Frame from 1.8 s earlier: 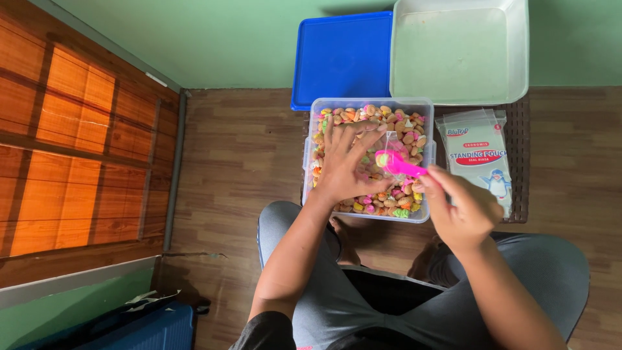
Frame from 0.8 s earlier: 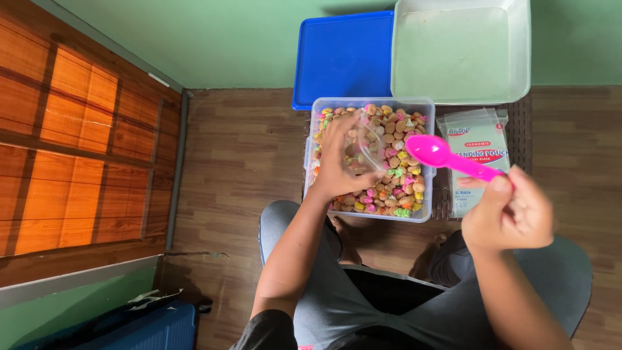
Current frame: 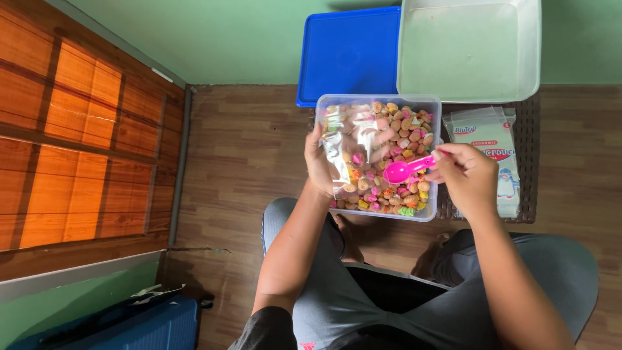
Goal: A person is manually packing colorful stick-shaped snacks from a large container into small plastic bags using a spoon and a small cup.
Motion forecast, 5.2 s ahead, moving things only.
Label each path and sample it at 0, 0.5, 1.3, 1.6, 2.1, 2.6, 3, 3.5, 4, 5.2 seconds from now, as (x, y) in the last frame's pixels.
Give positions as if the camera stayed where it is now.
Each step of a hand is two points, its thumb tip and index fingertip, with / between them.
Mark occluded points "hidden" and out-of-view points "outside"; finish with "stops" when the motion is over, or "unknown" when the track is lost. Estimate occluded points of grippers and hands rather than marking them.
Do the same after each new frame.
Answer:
pink plastic measuring spoon: (409, 168) (425, 149) (429, 150) (425, 152) (422, 153) (434, 150) (416, 159) (453, 146) (438, 151) (406, 177)
small clear zip pouch: (351, 148) (332, 141) (360, 146) (367, 148) (371, 148) (377, 152) (385, 158) (380, 157) (330, 145) (367, 160)
left hand: (317, 117)/(368, 106) (320, 146)/(334, 95) (374, 173)/(363, 116) (379, 176)/(371, 124) (376, 175)/(372, 124) (377, 178)/(381, 128) (387, 187)/(392, 137) (383, 187)/(385, 132) (294, 128)/(350, 103) (344, 133)/(391, 120)
right hand: (437, 154)/(438, 149) (455, 146)/(458, 137) (448, 150)/(448, 144) (457, 143)/(454, 139) (456, 142)/(455, 139) (474, 140)/(475, 136) (432, 147)/(435, 144) (500, 136)/(496, 132) (480, 133)/(474, 135) (434, 149)/(454, 129)

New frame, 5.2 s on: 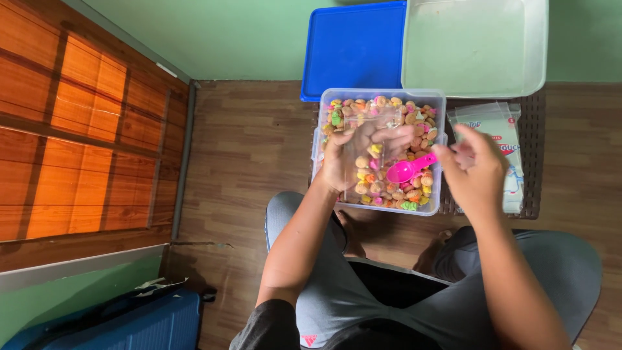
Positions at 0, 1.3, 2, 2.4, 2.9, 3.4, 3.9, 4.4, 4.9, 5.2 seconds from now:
pink plastic measuring spoon: (411, 168) (411, 168) (411, 168) (411, 168) (411, 168) (411, 168) (411, 168) (415, 166) (419, 164) (429, 156)
small clear zip pouch: (370, 156) (420, 144) (420, 143) (410, 154) (405, 160) (396, 157) (393, 162) (350, 142) (331, 142) (335, 135)
left hand: (348, 129)/(395, 116) (403, 152)/(401, 143) (396, 149)/(401, 137) (394, 153)/(392, 144) (389, 151)/(389, 142) (419, 189)/(384, 113) (412, 183)/(382, 125) (362, 155)/(353, 113) (306, 126)/(335, 96) (340, 134)/(339, 99)
right hand: (438, 146)/(458, 126) (450, 148)/(442, 148) (440, 152)/(440, 138) (433, 156)/(433, 153) (423, 162)/(425, 162) (408, 167)/(412, 170) (397, 174)/(403, 196) (430, 156)/(441, 145) (437, 158)/(441, 153) (444, 151)/(448, 148)

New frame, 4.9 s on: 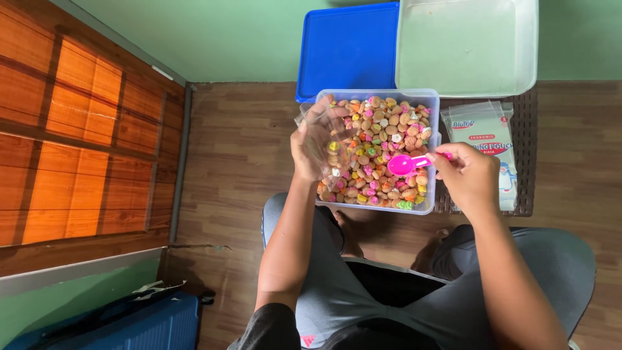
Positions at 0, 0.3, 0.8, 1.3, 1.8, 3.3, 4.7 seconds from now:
pink plastic measuring spoon: (414, 162) (423, 154) (422, 148) (414, 153) (424, 149) (439, 153) (421, 149)
small clear zip pouch: (328, 142) (332, 135) (369, 149) (367, 152) (378, 153) (356, 152) (327, 145)
left hand: (302, 126)/(331, 96) (337, 133)/(335, 99) (384, 170)/(376, 127) (377, 175)/(376, 130) (389, 174)/(386, 129) (382, 165)/(343, 122) (304, 135)/(336, 100)
right hand: (434, 156)/(438, 151) (441, 149)/(444, 146) (436, 149)/(439, 146) (438, 149)/(442, 147) (453, 146)/(459, 143) (452, 178)/(462, 181) (438, 150)/(439, 146)

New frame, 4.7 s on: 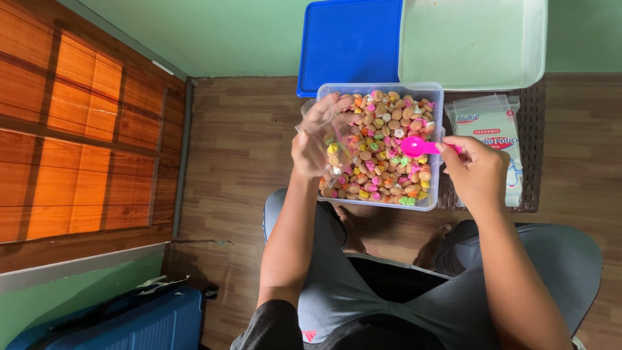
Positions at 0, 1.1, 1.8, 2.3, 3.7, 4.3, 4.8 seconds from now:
small clear zip pouch: (328, 142) (331, 140) (355, 146) (318, 132) (331, 133) (334, 139) (322, 132)
left hand: (304, 132)/(337, 96) (287, 116)/(328, 90) (320, 123)/(355, 102) (277, 126)/(326, 87) (315, 140)/(326, 89) (282, 122)/(346, 91) (270, 122)/(331, 88)
right hand: (442, 146)/(443, 142) (445, 143)/(447, 138) (444, 142)/(447, 139) (445, 143)/(446, 139) (439, 140)/(438, 138) (435, 146)/(432, 147) (434, 142)/(431, 143)

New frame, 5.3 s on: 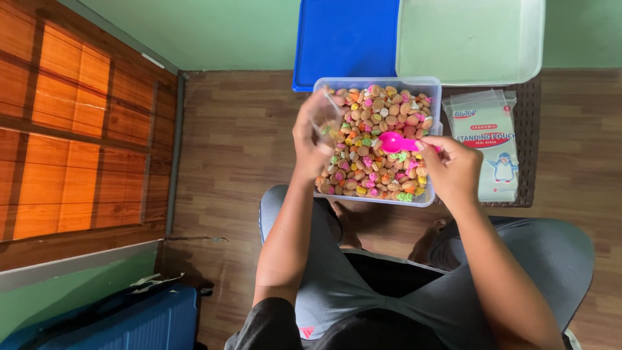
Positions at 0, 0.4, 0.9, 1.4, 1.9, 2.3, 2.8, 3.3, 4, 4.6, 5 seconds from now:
pink plastic measuring spoon: (402, 144) (397, 152) (401, 150) (421, 149) (394, 153) (393, 155) (433, 142) (416, 144) (399, 157) (394, 162) (414, 147)
small clear zip pouch: (328, 122) (353, 138) (358, 139) (378, 145) (381, 151) (381, 153) (354, 137) (316, 126) (322, 132) (344, 130) (360, 135)
left hand: (330, 136)/(324, 87) (374, 169)/(356, 108) (377, 166)/(361, 117) (392, 172)/(381, 120) (398, 178)/(388, 124) (399, 174)/(389, 124) (374, 153)/(348, 104) (274, 116)/(315, 80) (293, 129)/(318, 82) (364, 152)/(346, 98) (376, 159)/(364, 106)
right hand: (423, 144)/(424, 140) (415, 148)/(416, 143) (425, 144)/(429, 139) (444, 156)/(451, 150) (414, 170)/(408, 166) (415, 168)/(407, 167) (467, 155)/(473, 149) (436, 144)/(438, 139) (419, 156)/(415, 152) (415, 154)/(413, 149) (445, 142)/(447, 136)

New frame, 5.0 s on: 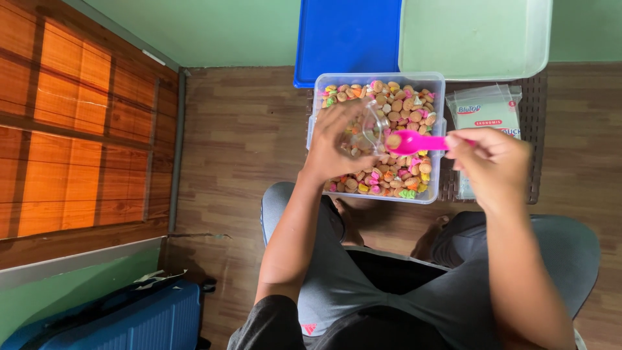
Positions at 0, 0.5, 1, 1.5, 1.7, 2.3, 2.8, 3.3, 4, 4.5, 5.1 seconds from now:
pink plastic measuring spoon: (419, 143) (420, 142) (408, 139) (405, 139) (408, 139) (416, 152) (442, 137) (429, 132) (425, 138) (416, 140) (410, 146)
small clear zip pouch: (364, 131) (386, 146) (395, 153) (396, 158) (400, 158) (397, 164) (382, 153) (331, 129) (333, 127) (343, 123) (360, 137)
left hand: (380, 156)/(368, 102) (402, 168)/(395, 118) (408, 181)/(408, 123) (409, 187)/(408, 121) (408, 186)/(410, 125) (407, 192)/(414, 134) (393, 179)/(398, 123) (298, 112)/(345, 85) (303, 110)/(349, 87) (363, 146)/(350, 99) (389, 166)/(371, 111)
right hand: (451, 138)/(453, 132) (433, 138)/(440, 132) (434, 120)/(440, 120) (418, 134)/(431, 130) (430, 127)/(437, 124) (449, 119)/(451, 128) (507, 120)/(501, 131) (463, 118)/(460, 115) (440, 131)/(441, 129) (431, 135)/(432, 136) (428, 138)/(428, 138)

